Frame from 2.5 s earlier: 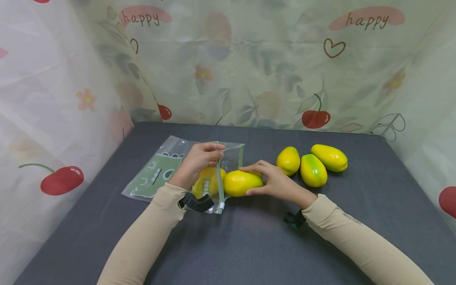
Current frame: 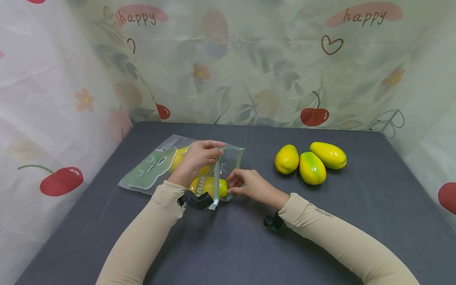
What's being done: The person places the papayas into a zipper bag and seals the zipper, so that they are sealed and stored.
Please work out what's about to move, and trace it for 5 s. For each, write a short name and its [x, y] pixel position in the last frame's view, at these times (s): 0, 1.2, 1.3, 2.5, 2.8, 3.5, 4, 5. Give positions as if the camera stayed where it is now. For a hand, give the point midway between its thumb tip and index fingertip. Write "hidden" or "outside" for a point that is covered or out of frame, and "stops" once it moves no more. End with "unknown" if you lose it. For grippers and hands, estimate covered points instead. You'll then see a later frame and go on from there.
yellow papaya with green streak: [312, 168] [312, 168] [312, 168] [312, 168] [312, 168] [313, 168] [313, 168] [321, 155]
right hand: [228, 186] [233, 181] [236, 177] [306, 147] [310, 156] [307, 162] [307, 163] [317, 151]

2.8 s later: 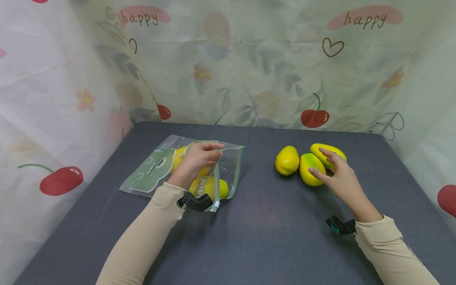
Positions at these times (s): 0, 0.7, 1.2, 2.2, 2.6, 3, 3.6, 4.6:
yellow papaya with green streak: [312, 169] [313, 169] [314, 169] [321, 157] [315, 154] [298, 156] [278, 159] [249, 184]
right hand: [311, 157] [307, 163] [307, 165] [317, 153] [311, 150] [295, 155] [276, 160] [246, 182]

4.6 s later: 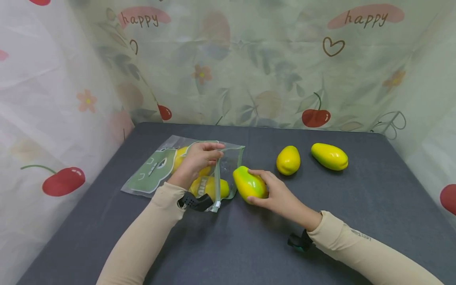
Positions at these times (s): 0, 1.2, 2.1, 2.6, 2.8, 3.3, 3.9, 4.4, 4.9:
yellow papaya with green streak: [249, 184] [237, 180] [226, 176] [222, 177] stops
right hand: [247, 182] [239, 178] [234, 175] [231, 179] [229, 182] [228, 183] [246, 164] [285, 136] [296, 147]

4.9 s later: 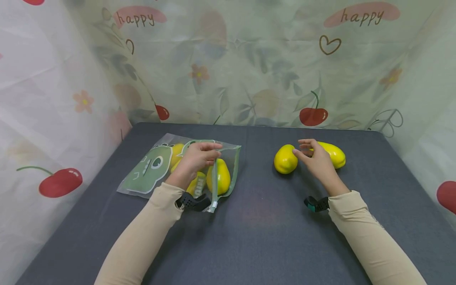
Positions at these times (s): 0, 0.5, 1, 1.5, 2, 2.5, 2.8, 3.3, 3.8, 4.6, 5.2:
yellow papaya: [286, 159] [285, 159] [283, 159] [283, 160] [284, 153] [280, 150] [274, 152] [261, 158] [249, 169] [243, 178] [233, 181]
right hand: [293, 145] [288, 151] [281, 153] [281, 153] [282, 148] [279, 145] [273, 147] [261, 155] [248, 166] [241, 174] [230, 176]

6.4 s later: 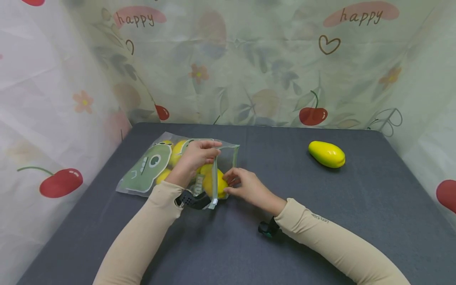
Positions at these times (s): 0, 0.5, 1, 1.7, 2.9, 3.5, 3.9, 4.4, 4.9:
right hand: [224, 183] [225, 184] [228, 180] [258, 154] [325, 126] [327, 140] [323, 145] [322, 146] [321, 143]

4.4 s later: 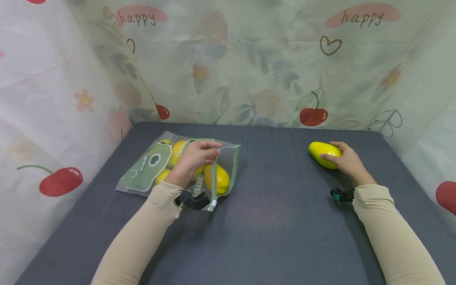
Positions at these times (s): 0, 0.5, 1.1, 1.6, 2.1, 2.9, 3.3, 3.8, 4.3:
long yellow papaya: [326, 155] [325, 151] [318, 145] [307, 145] [296, 148] [279, 162] [270, 172] [258, 182] [248, 186]
right hand: [322, 147] [322, 143] [316, 139] [305, 140] [294, 144] [276, 159] [267, 169] [255, 178] [246, 183]

